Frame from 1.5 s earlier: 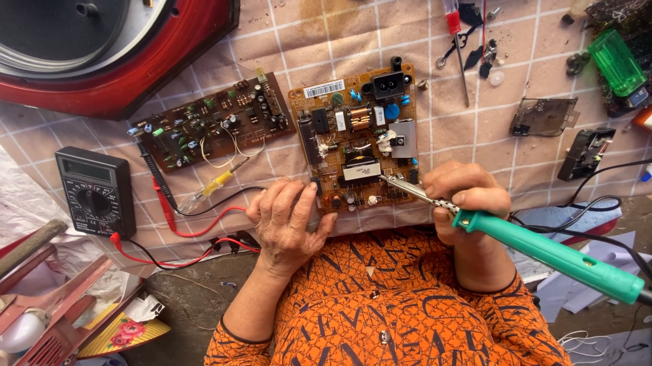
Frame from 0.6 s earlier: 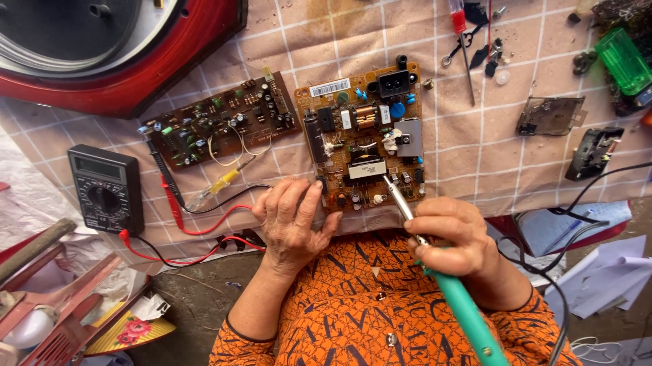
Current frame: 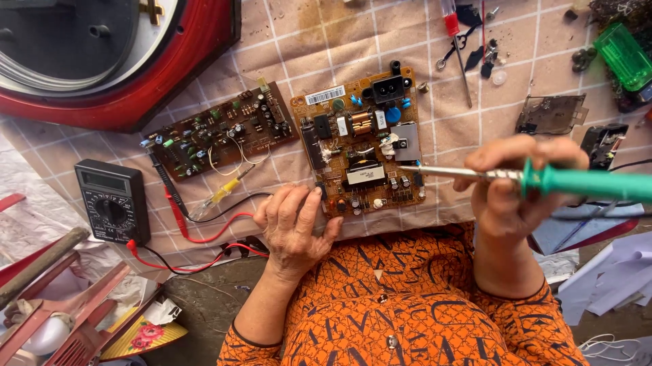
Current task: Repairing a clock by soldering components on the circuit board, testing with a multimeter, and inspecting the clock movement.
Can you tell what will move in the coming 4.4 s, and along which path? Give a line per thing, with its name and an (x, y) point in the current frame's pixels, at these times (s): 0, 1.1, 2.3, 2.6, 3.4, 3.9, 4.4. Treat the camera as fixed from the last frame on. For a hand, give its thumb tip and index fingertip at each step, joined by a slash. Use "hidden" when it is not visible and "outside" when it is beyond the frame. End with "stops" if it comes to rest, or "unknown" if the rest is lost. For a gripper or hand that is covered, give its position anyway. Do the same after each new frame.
green-handled soldering iron: (560, 181) (520, 150) (532, 240) (533, 246) (522, 266) (509, 279) (474, 288)
right hand: (500, 187)/(536, 151) (449, 161)/(477, 120) (466, 225)/(499, 212) (475, 230)/(507, 219) (458, 233)/(487, 230) (450, 247)/(463, 246) (424, 245)/(433, 249)

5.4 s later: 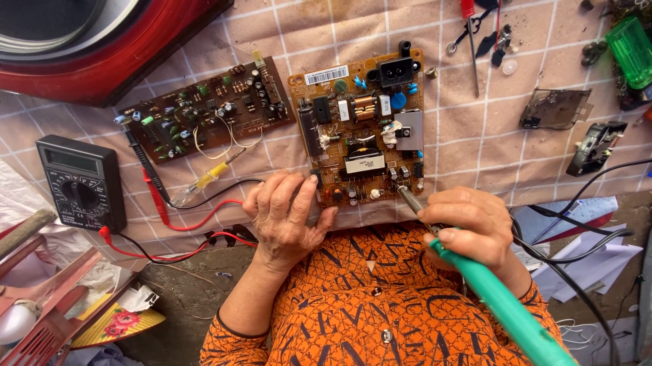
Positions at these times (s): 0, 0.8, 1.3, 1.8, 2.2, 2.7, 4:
green-handled soldering iron: (481, 279) (553, 210) (528, 250) (497, 277) (490, 278) (500, 223) (504, 201)
right hand: (425, 239)/(436, 238) (494, 202)/(526, 186) (470, 238)/(501, 227) (431, 241)/(449, 243) (427, 248)/(440, 252) (468, 234)/(450, 203) (474, 208)/(476, 187)

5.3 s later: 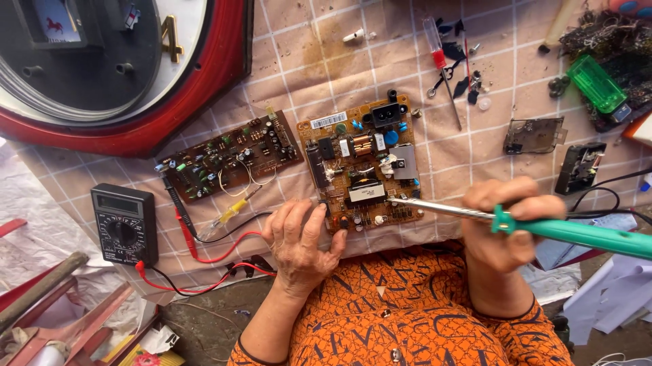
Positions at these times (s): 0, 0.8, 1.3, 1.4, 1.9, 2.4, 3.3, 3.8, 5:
green-handled soldering iron: (540, 227) (575, 205) (572, 198) (571, 198) (561, 188) (541, 180) (509, 189) (525, 193) (514, 264)
right hand: (517, 229)/(520, 212) (558, 205)/(554, 187) (560, 198)/(552, 183) (560, 197)/(552, 182) (556, 190)/(548, 176) (526, 181)/(521, 165) (492, 196)/(489, 176) (519, 197)/(517, 180) (474, 267)/(488, 239)

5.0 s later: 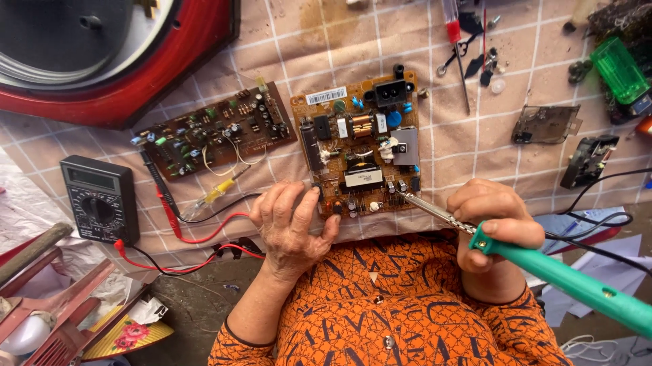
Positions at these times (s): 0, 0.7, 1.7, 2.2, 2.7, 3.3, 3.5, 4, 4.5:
green-handled soldering iron: (525, 259) (518, 225) (595, 239) (569, 90) (548, 61) (519, 47) stops
clear and yellow tester screwdriver: (215, 193) (215, 193) (108, 277) (221, 219) (265, 214) (314, 283) (330, 289) (563, 103) (572, 125)
left hand: (337, 210)/(317, 187) (323, 235)/(307, 206) (112, 283)/(111, 266) (219, 241)/(211, 222) (268, 226)/(259, 215) (340, 278)/(322, 270) (356, 278)/(353, 262) (367, 302)/(372, 294) outside
right hand: (476, 258)/(492, 229) (491, 241)/(510, 200) (542, 233)/(575, 196) (571, 103)/(565, 67) (552, 111)/(549, 103) (331, 261)/(304, 247) (340, 289)/(321, 253) (518, 107)/(535, 99) (567, 118)/(606, 94)

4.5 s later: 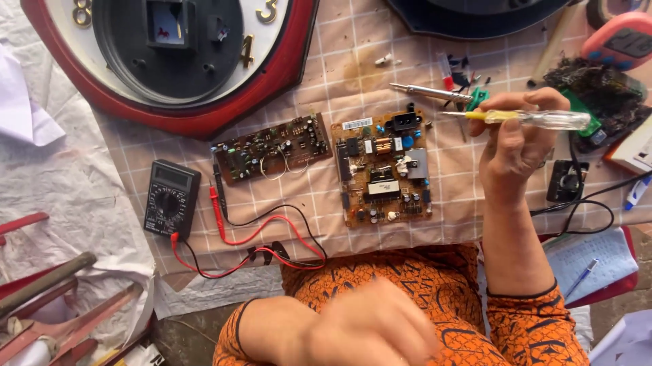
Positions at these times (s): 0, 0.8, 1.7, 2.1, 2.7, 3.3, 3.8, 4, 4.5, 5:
clear and yellow tester screwdriver: (514, 118) (444, 156) (393, 179) (428, 149) (420, 156) (417, 159) (417, 156) (412, 157) (404, 160) (406, 162)
left hand: outside (351, 211)/(347, 196) (427, 179)/(420, 165) (432, 158)/(437, 143) (427, 169)/(438, 163) (427, 173)/(432, 159) (430, 176)/(429, 161) (420, 168)/(420, 164) (416, 166)/(416, 169) (414, 172)/(414, 172)
right hand: (511, 114)/(528, 100) (429, 158)/(441, 149) (408, 163)/(398, 155) (436, 151)/(416, 132) (411, 159)/(405, 147) (410, 158)/(403, 146) (410, 162)/(401, 146) (419, 159)/(399, 143) (411, 168)/(394, 150) (419, 169)/(401, 151)

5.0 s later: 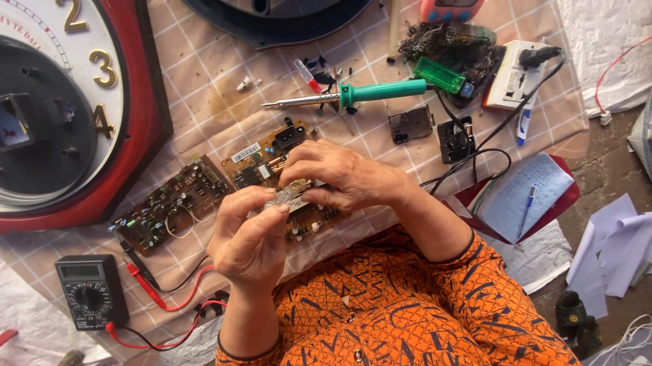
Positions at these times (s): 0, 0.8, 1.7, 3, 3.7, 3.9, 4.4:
green-handled soldering iron: (352, 95) (352, 95) (352, 95) (424, 85) (410, 85) stops
clear and yellow tester screwdriver: (288, 194) (213, 225) (223, 221) (207, 228) stops
black square clock movement: (456, 139) (462, 149) (364, 172) (380, 166) (367, 168) (368, 173) (350, 173)
left hand: (288, 207)/(288, 207) (188, 214)/(166, 199) (209, 194)/(191, 179) (338, 197)/(332, 183) (346, 175)/(343, 148) (347, 179)/(345, 155) (346, 178)/(339, 155)
right hand: (301, 197)/(282, 184) (433, 175)/(464, 160) (364, 199)/(365, 188) (417, 117)/(410, 100) (408, 151)/(398, 133) (386, 181)/(384, 151) (369, 179)/(362, 158)

